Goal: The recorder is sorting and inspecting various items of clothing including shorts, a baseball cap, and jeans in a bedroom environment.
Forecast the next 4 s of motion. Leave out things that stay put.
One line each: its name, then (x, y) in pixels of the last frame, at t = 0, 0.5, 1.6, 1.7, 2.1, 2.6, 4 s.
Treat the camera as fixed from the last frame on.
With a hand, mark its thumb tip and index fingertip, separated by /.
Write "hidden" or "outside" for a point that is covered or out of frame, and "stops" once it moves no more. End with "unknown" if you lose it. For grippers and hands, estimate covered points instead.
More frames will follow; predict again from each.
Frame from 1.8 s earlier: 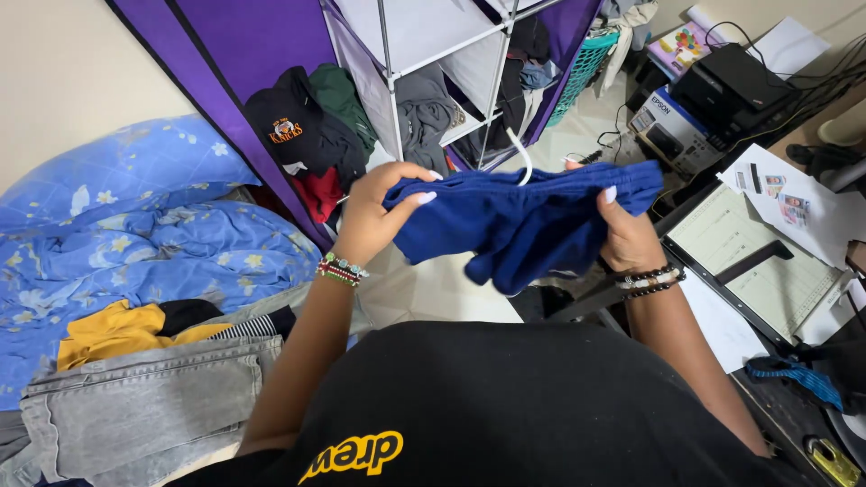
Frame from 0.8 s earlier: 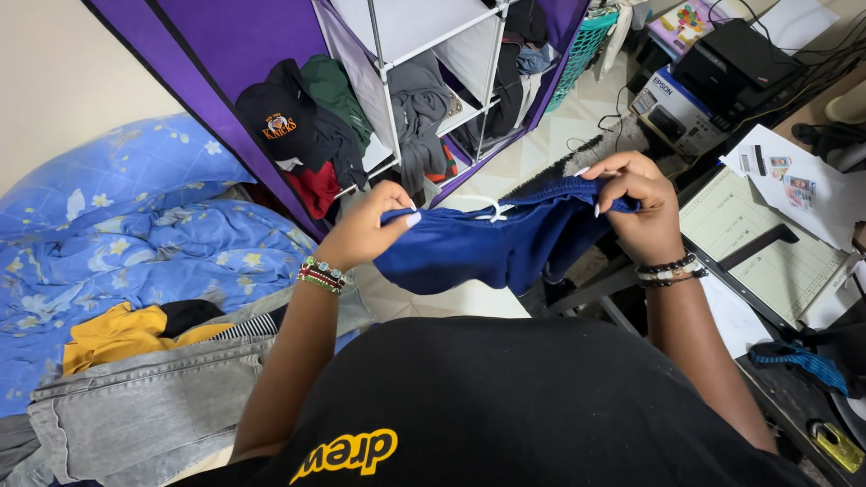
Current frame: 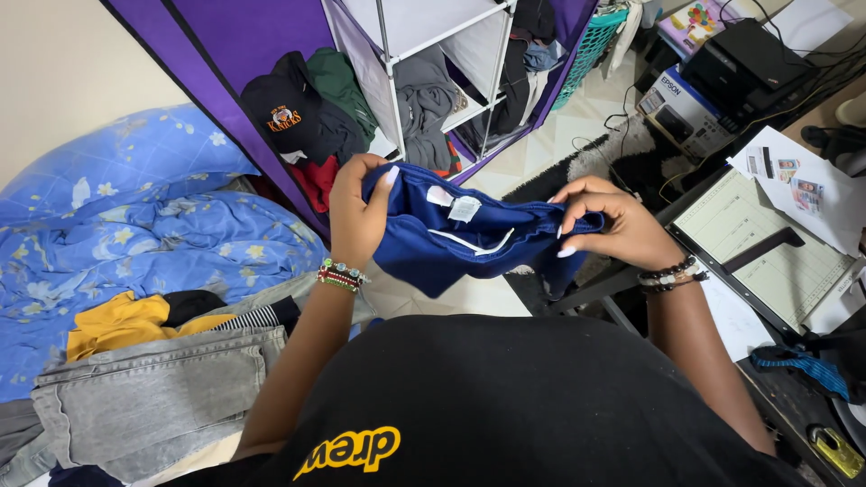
navy blue drawstring shorts: (474, 237) (492, 240) (487, 208) (486, 208) (495, 218) (472, 236) (507, 226)
left hand: (390, 174)/(385, 168) (392, 213)/(405, 191) (308, 174)/(307, 155) (309, 175)/(308, 156) (354, 219)/(384, 210) (329, 180)/(326, 172) (326, 210)/(351, 193)
right hand: (566, 244)/(568, 238) (614, 198)/(629, 180) (699, 160)/(693, 142) (699, 160)/(694, 144) (652, 151)/(632, 143) (637, 162)/(625, 159) (727, 154)/(714, 144)

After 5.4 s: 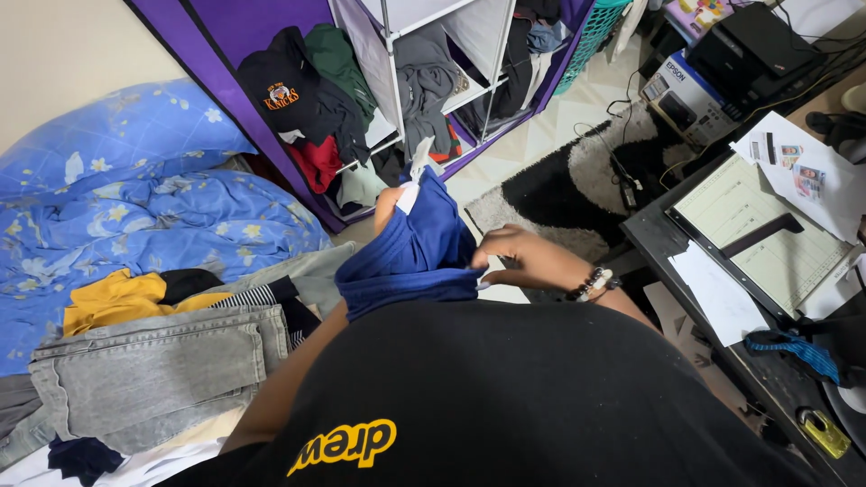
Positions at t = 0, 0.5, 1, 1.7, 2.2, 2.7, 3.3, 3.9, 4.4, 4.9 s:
navy blue drawstring shorts: (413, 253) (458, 244) (486, 246) (463, 268) (493, 272) (484, 249) (408, 198) (364, 326) (149, 398) (128, 402)
left hand: (419, 204)/(430, 206) (447, 212)/(447, 207) (483, 217)/(481, 202) (491, 240)/(494, 218) (493, 256)/(487, 253) (420, 282)/(403, 275) (333, 115)/(368, 99) (302, 325)/(294, 290) (102, 450)/(108, 431) (293, 375)/(283, 372)
right hand: (482, 286)/(477, 270) (508, 189)/(507, 184) (500, 205)/(503, 195) (533, 171)/(536, 175) (620, 98)/(628, 109) (746, 73)/(752, 75) (616, 100)/(613, 111) (333, 336)/(305, 311) outside (373, 377)/(352, 371)

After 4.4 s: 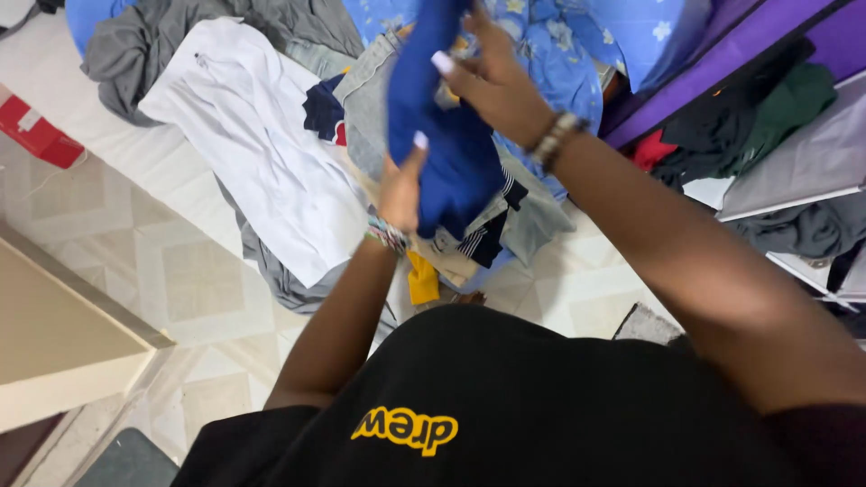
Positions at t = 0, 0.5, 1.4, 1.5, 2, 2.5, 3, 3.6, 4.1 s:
navy blue drawstring shorts: (440, 135) (440, 102) stops
black Knicks cap: (717, 115) (717, 115) (717, 115) (717, 115) (717, 115) (747, 73) (752, 225) outside (862, 167)
left hand: (421, 138)/(425, 128) (467, 230)/(463, 218) (679, 259)/(673, 256) (677, 249)/(669, 249) (722, 106)/(726, 66) (698, 121)/(706, 113) (686, 242)/(705, 241) (734, 144)/(754, 128) (780, 122)/(785, 107)
right hand: (454, 67)/(460, 13) (491, 308)/(487, 283) (701, 272)/(696, 263) (706, 264)/(703, 251) (722, 223)/(719, 213) (729, 217)/(715, 211) (700, 229)/(742, 233) (802, 226)/(838, 214) (798, 218)/(829, 202)

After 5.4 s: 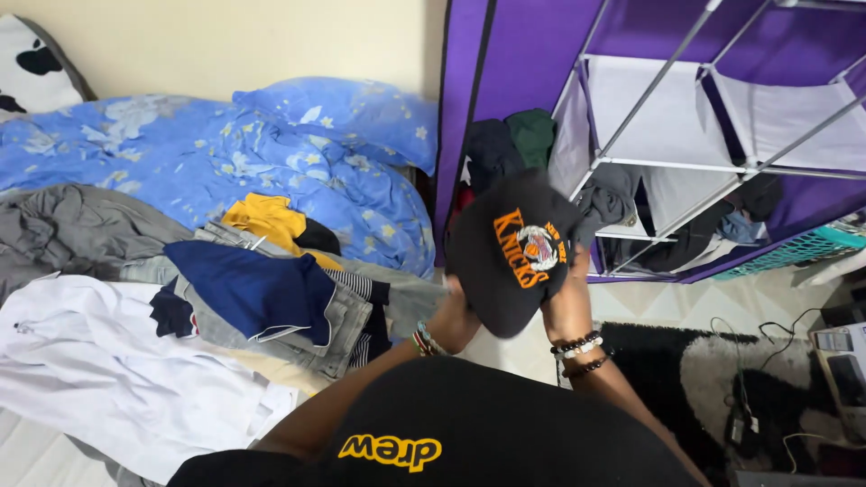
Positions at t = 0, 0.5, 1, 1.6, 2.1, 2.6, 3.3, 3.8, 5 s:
black Knicks cap: (514, 250) (596, 264) (577, 281) (550, 276) (585, 253) (415, 257) (358, 211) stops
black cap with yellow sticker: hidden (508, 276) (494, 293) (490, 292) (480, 237) (321, 247) (544, 275) outside outside
left hand: (474, 291)/(493, 271) (487, 330)/(501, 272) (476, 344)/(506, 294) (487, 247)/(516, 236) (430, 198)/(477, 190) (271, 233)/(309, 199) (466, 180)/(543, 195) (698, 286)/(757, 320) (680, 223)/(731, 238)
right hand: (561, 255)/(576, 242) (564, 250)/(577, 232) (595, 261)/(564, 243) (574, 255)/(538, 239) (618, 242)/(608, 236) (428, 241)/(417, 240) (612, 241)/(588, 222) outside (716, 345)/(695, 348)

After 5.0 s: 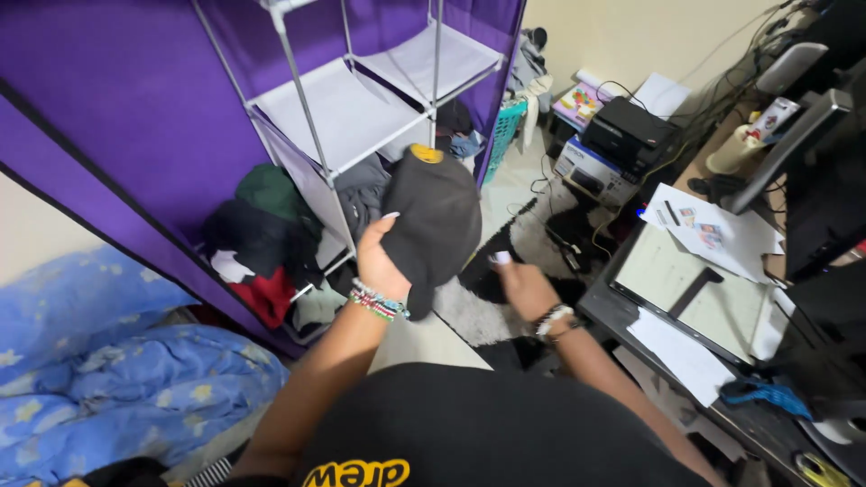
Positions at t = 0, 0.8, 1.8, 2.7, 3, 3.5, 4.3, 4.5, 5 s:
black cap with yellow sticker: (433, 223) (418, 270) (462, 300) (482, 279) (365, 338) outside hidden hidden hidden
left hand: (396, 215)/(435, 195) (385, 254)/(422, 248) (455, 276)/(451, 254) (454, 281)/(433, 251) (349, 331)/(320, 325) outside (455, 128)/(460, 125) (459, 77)/(464, 66) outside
right hand: (501, 257)/(497, 266) (432, 277)/(478, 213) (465, 278)/(450, 267) (493, 229)/(487, 233) (369, 307)/(350, 271) (292, 431)/(247, 414) (475, 162)/(468, 130) (481, 118)/(474, 85) outside

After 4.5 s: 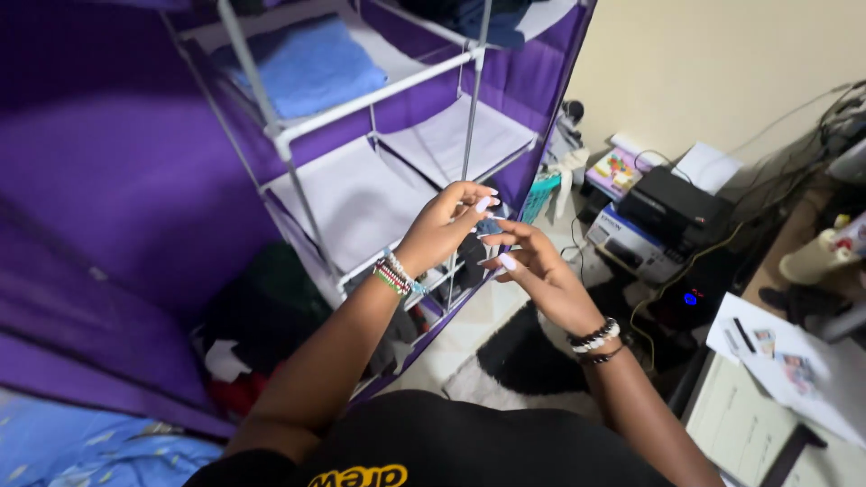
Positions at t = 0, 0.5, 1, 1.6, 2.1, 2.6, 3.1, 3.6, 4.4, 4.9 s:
light blue jeans: (304, 65) (304, 65) (320, 80) (357, 55) (571, 229) (586, 372) (549, 420) (493, 445) (550, 410) (470, 373)
left hand: (483, 209)/(489, 195) (344, 105)/(322, 81) (358, 115)/(324, 108) (389, 111)/(354, 52) (508, 218)/(489, 209) (445, 268)/(469, 268) (569, 486)/(520, 446) (488, 421)/(458, 371) (421, 313)/(410, 283) (386, 192)/(359, 183)
right hand: (508, 265)/(500, 224) (378, 111)/(376, 79) (353, 84)/(400, 102) (412, 49)/(416, 40) (560, 178)/(565, 184) (677, 278)/(663, 274) (632, 260)/(628, 279) (589, 256)/(596, 289) (729, 283)/(709, 295) (759, 220)/(747, 238)

